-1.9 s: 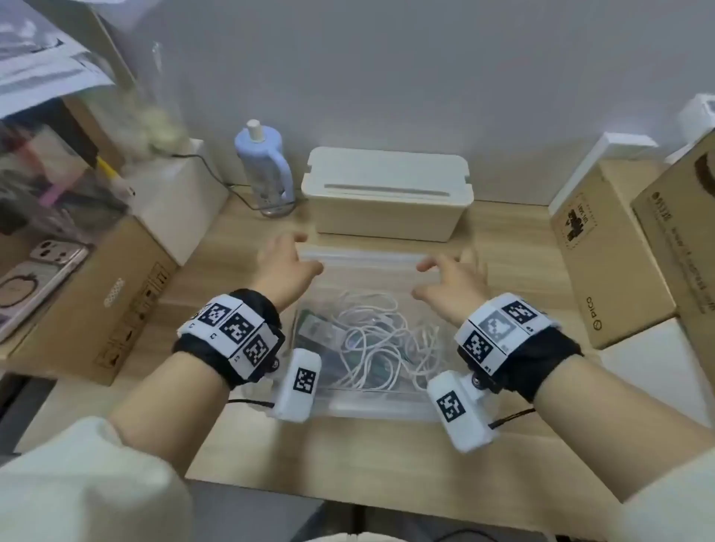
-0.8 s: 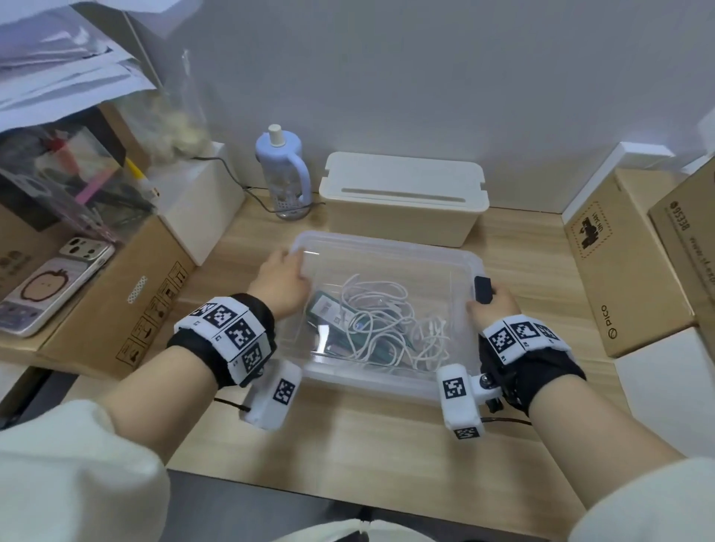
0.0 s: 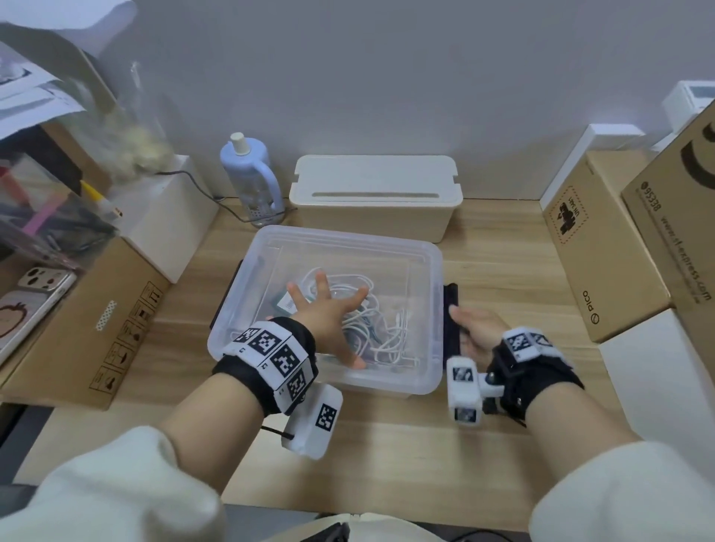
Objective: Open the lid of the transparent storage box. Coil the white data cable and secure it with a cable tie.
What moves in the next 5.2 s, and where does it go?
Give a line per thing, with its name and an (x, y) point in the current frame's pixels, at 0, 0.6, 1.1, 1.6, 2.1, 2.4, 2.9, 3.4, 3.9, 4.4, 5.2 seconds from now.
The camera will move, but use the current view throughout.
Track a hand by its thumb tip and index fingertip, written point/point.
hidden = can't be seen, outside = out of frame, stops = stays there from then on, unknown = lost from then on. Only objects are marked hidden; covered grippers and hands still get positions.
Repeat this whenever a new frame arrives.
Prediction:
transparent storage box: (333, 315) (343, 316) (343, 316) (343, 316) (330, 314) (313, 306) (331, 303) stops
transparent box lid: (333, 306) (345, 304) (384, 240) (614, 208) (517, 282) (516, 303) (500, 271) stops
white data cable: (363, 318) (363, 318) (363, 318) (363, 318) (363, 318) (363, 318) (363, 318) (313, 294) (275, 240) (296, 204) (316, 195)
left hand: (363, 367)/(366, 285) (285, 275)/(255, 265) (301, 193)/(268, 156) (437, 316)/(454, 276) (371, 407)/(418, 390) (395, 389)/(386, 369) (348, 289)/(354, 294) (287, 297)/(292, 292) (323, 232)/(334, 239) (295, 201)/(295, 185) (271, 224)/(273, 221)
right hand: (446, 311)/(438, 320) (411, 305)/(423, 304) (466, 253)/(476, 248) (619, 243)/(649, 214) (536, 354)/(502, 307) (529, 376)/(501, 342) (404, 261)/(390, 247) (345, 260)/(337, 257) (340, 274)/(340, 229) (408, 208)/(397, 203) (442, 164)/(423, 174)

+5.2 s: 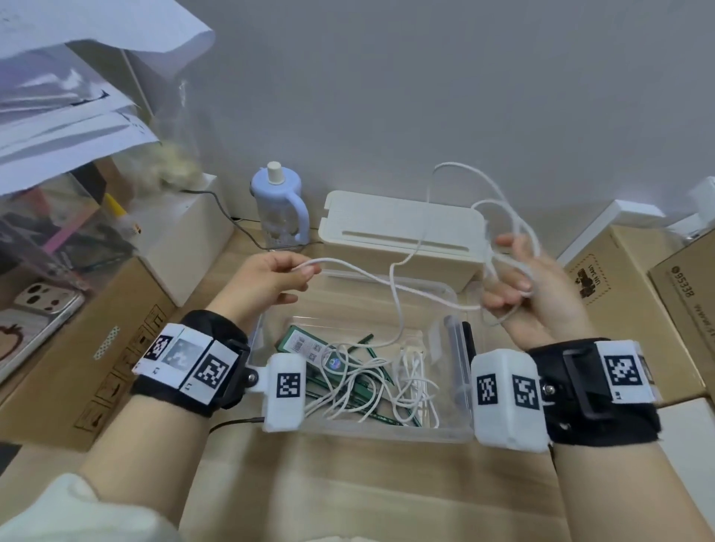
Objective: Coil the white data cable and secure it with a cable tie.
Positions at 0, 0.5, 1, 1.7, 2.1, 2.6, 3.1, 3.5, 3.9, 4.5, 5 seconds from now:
white data cable: (430, 279) (378, 281) (380, 295) (391, 315) (350, 259) (360, 282) (311, 254) (328, 242) (319, 237) (369, 290) (332, 249)
left hand: (317, 269)/(321, 269) (385, 239)/(416, 199) (377, 273)/(397, 265) (397, 284)/(397, 328) (355, 237)/(351, 254) (376, 256)/(395, 274) (330, 202)/(341, 216) (331, 210)/(347, 226) (351, 193)/(360, 216) (387, 292)/(387, 299) (332, 192)/(352, 226)
right hand: (511, 236)/(493, 244) (342, 319)/(330, 277) (395, 290)/(396, 291) (392, 278)/(405, 280) (416, 272)/(402, 280) (367, 299)/(364, 315) (378, 325)/(370, 337) (363, 319)/(382, 349) (407, 305)/(409, 327) (419, 230)/(419, 230) (396, 286)/(393, 307)

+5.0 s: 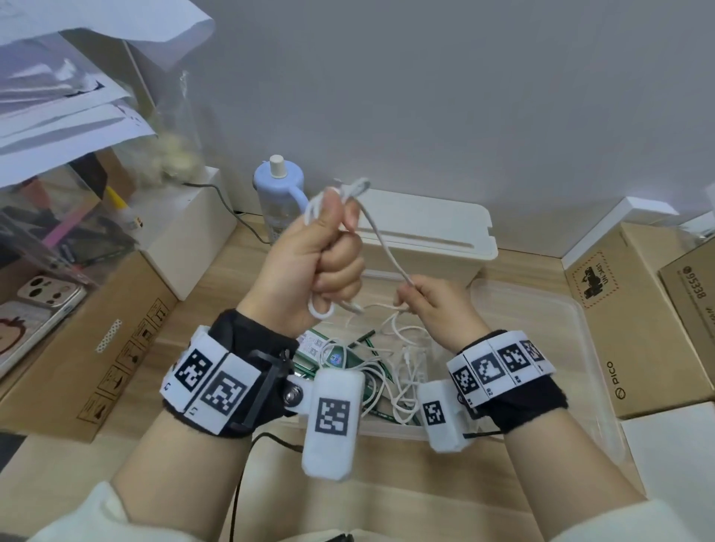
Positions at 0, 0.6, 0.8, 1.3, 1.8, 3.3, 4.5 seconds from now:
white data cable: (332, 246) (352, 258) (324, 226) (280, 224) (332, 275) (398, 293) (344, 252)
left hand: (331, 188)/(352, 223) (363, 229)/(396, 238) (334, 198)/(354, 219) (269, 184)/(292, 195) (359, 233)/(363, 250) (420, 304)/(416, 336) (358, 238)/(373, 253)
right hand: (398, 283)/(394, 304) (365, 293)/(373, 323) (352, 322)/(358, 330) (362, 334)/(359, 311) (386, 296)/(376, 306) (424, 208)/(425, 230) (357, 280)/(347, 283)

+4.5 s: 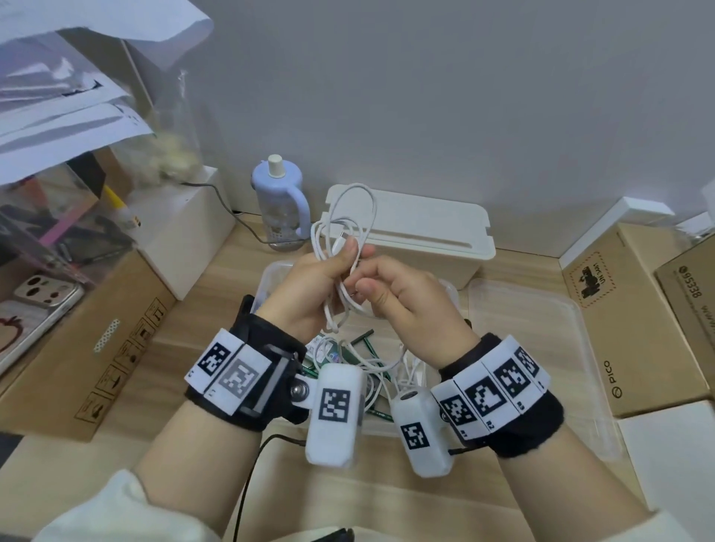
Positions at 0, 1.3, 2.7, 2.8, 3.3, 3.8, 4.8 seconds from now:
white data cable: (342, 251) (276, 235) (352, 281) (352, 278) (275, 236) (355, 278) (324, 276)
left hand: (357, 237)/(371, 252) (279, 206)/(286, 225) (390, 252)/(413, 257) (388, 252)/(403, 260) (280, 195)/(299, 204) (384, 253)/(388, 277) (335, 230)/(341, 268)
right hand: (355, 279)/(346, 282) (432, 262)/(427, 278) (385, 249)/(393, 268) (379, 255)/(386, 278) (380, 313)/(388, 308) (354, 286)/(375, 302) (386, 284)/(378, 277)

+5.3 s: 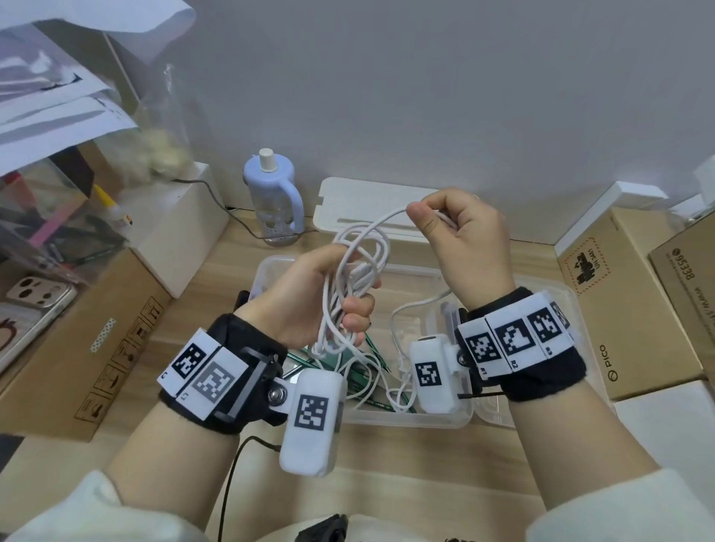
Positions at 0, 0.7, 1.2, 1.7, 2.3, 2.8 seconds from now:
white data cable: (350, 285) (335, 251) (320, 249) (305, 242) (307, 249) (322, 273)
left hand: (364, 258)/(373, 285) (359, 219)/(361, 245) (350, 234)/(345, 245) (333, 219)/(338, 239) (347, 227)/(348, 241) (355, 269)/(349, 278)
right hand: (407, 200)/(413, 214) (400, 237)/(398, 252) (366, 249)/(354, 261) (336, 280)/(349, 297) (371, 305)/(374, 311) (392, 252)/(398, 259)

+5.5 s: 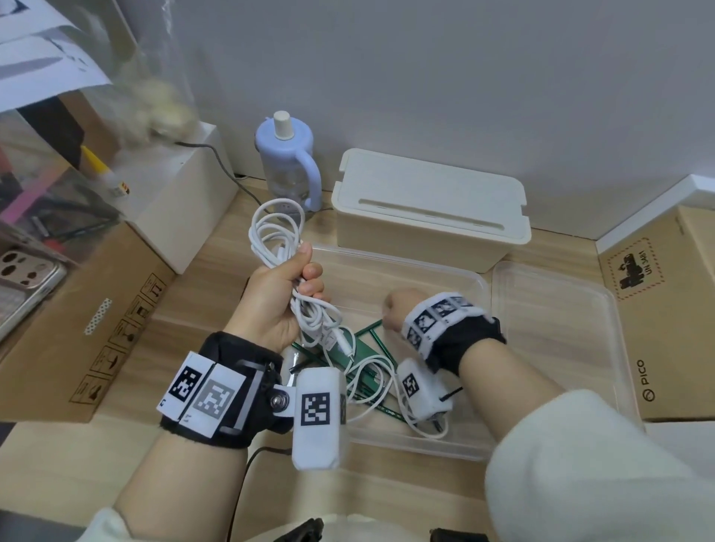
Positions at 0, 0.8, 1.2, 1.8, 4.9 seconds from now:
white data cable: (296, 277) (287, 270) (321, 282) (384, 280) (396, 244)
white cable tie: hidden (362, 264) (390, 259) (479, 273) (439, 247)
left hand: (309, 243)/(303, 260) (303, 217)/(331, 231) (366, 242)/(367, 271) (408, 329)/(429, 291) (392, 284)/(362, 168)
right hand: (388, 317)/(388, 319) (419, 235)/(429, 242) (379, 299)/(385, 290) (343, 297)/(354, 265) (419, 233)/(406, 241)

